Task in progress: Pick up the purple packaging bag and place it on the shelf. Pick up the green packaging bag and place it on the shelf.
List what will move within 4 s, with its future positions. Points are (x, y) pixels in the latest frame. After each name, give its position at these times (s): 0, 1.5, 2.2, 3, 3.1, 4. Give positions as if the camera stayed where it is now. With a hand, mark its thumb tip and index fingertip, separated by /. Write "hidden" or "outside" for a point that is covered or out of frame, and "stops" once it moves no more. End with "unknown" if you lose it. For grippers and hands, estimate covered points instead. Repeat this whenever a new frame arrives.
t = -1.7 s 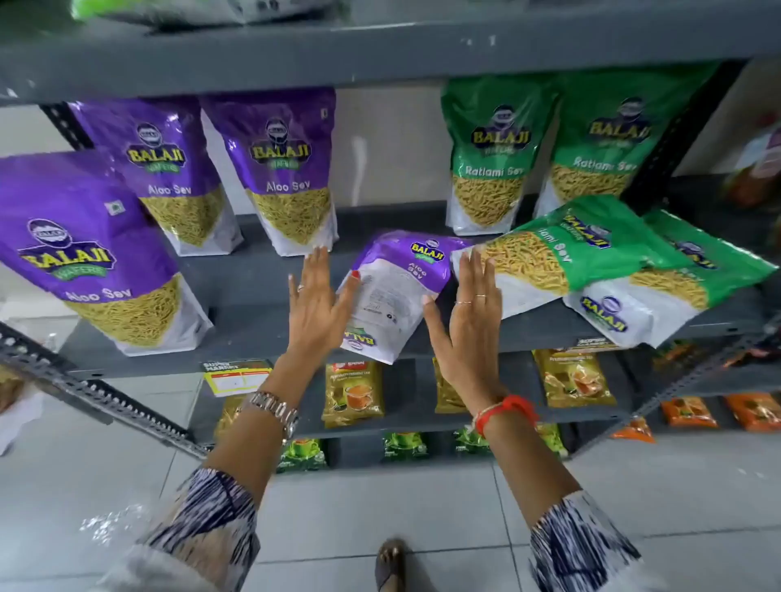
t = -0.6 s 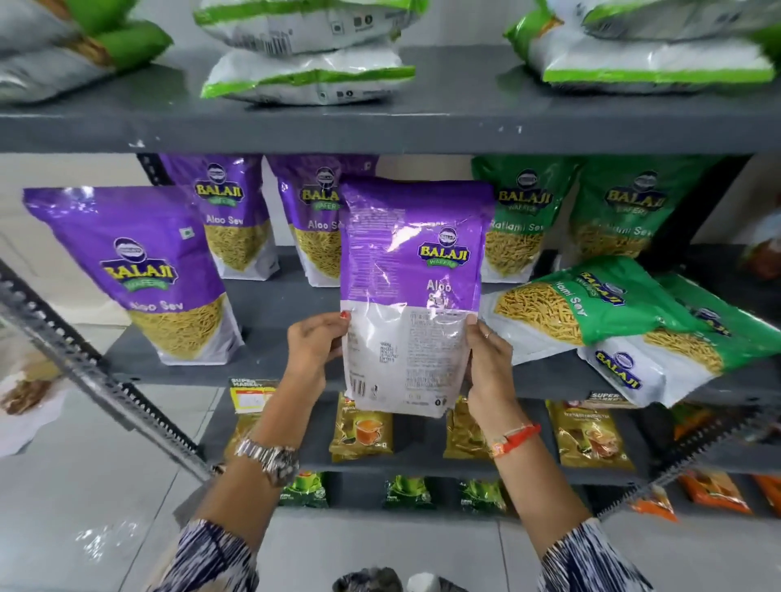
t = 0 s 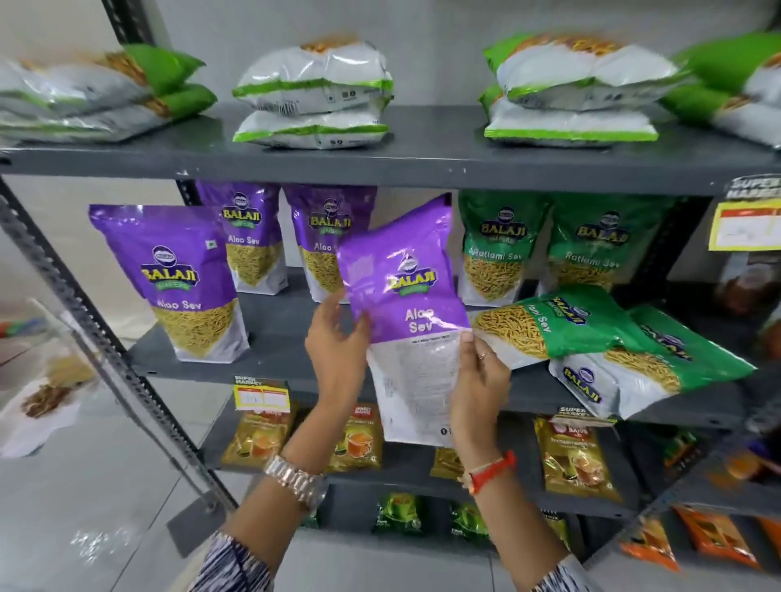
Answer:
purple Balaji Aloo Sev bag: (409, 317) (412, 308) (325, 293) (302, 299) stops
green Balaji Ratlami Sev bag: (552, 326) (552, 326) (552, 326) (552, 326) (552, 326) (527, 330)
left hand: (368, 310)/(352, 292) (352, 257)/(367, 253) (272, 262)/(285, 259) (272, 306)/(247, 299) (294, 314)/(263, 304) (512, 305)/(504, 299)
right hand: (467, 333)/(448, 335) (462, 324)/(440, 324) (355, 300)/(348, 307) (365, 320)/(379, 302) (415, 319)/(426, 307) (538, 361)/(537, 359)

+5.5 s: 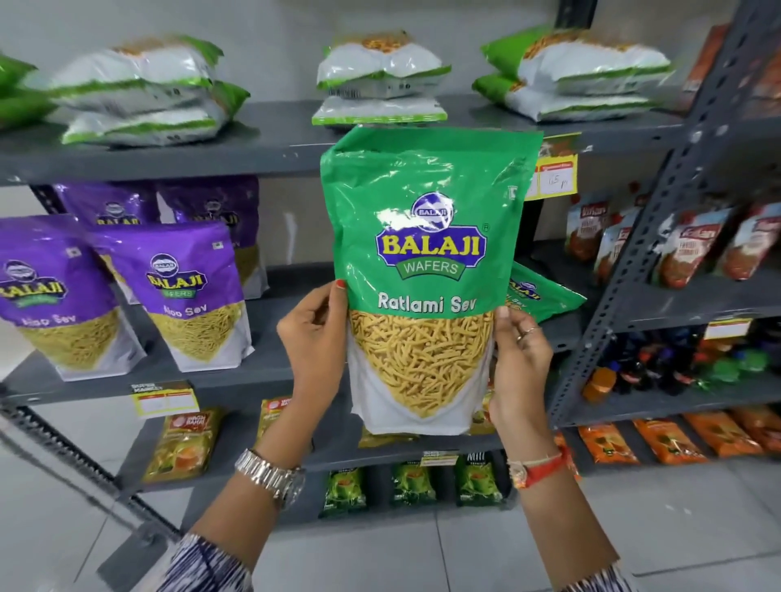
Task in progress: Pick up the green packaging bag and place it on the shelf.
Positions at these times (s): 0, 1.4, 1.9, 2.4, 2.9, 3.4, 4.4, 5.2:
green Balaji Ratlami Sev bag: (425, 278) (372, 266) stops
green Balaji Ratlami Sev bag: (537, 297) (537, 297) (512, 296) (512, 302) (521, 314) (492, 291) (501, 257) (501, 261)
left hand: (337, 286)/(345, 277) (389, 283)/(383, 277) (470, 280)/(463, 285) (469, 298)/(469, 295) (456, 328)/(462, 325) (407, 325)/(424, 333) (453, 275)/(450, 276) (451, 295)/(447, 280)
right hand: (498, 309)/(488, 313) (488, 289)/(492, 275) (516, 320)/(511, 333) (544, 322)/(521, 342) (560, 346)/(548, 338) (565, 323)/(558, 318) (544, 265)/(536, 261) (533, 299)/(536, 290)

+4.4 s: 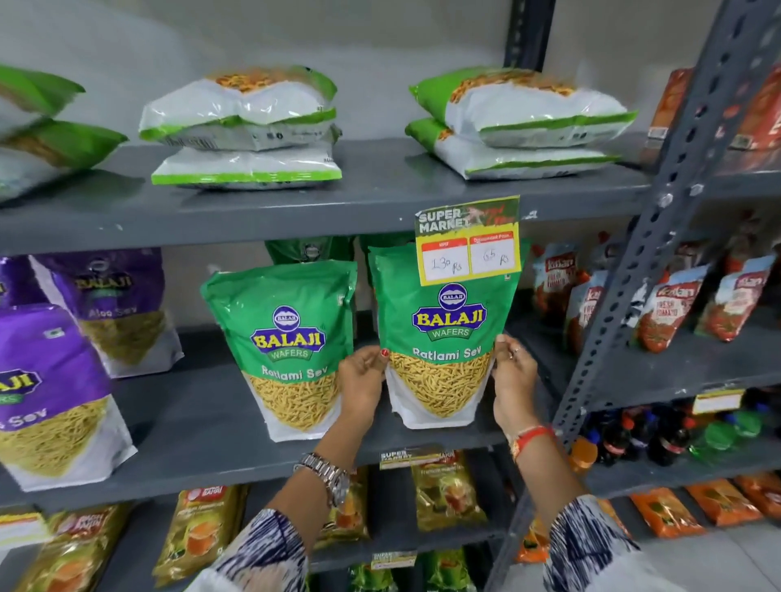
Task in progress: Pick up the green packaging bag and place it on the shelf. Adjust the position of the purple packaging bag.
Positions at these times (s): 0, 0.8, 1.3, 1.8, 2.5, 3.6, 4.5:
green Balaji Ratlami Sev bag: (289, 348) (289, 348) (289, 348) (302, 351) (304, 361) stops
left hand: (387, 354)/(386, 353) (382, 382)/(379, 361) (244, 377)/(238, 371) (264, 385)/(264, 374) (363, 409)/(366, 396) (422, 403)/(389, 372) outside
right hand: (497, 340)/(488, 335) (486, 384)/(489, 371) (354, 381)/(360, 369) (361, 380)/(358, 382) (467, 392)/(474, 379) (486, 382)/(494, 376) (91, 410)/(133, 395)

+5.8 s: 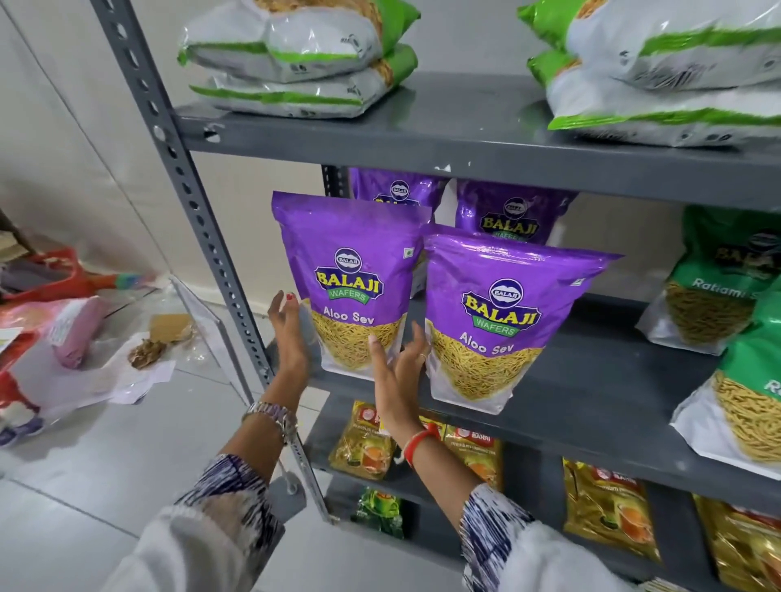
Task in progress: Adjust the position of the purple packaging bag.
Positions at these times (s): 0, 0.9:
left hand: (296, 297)/(287, 292) (309, 304)/(320, 301)
right hand: (368, 335)/(407, 317) (370, 328)/(387, 319)

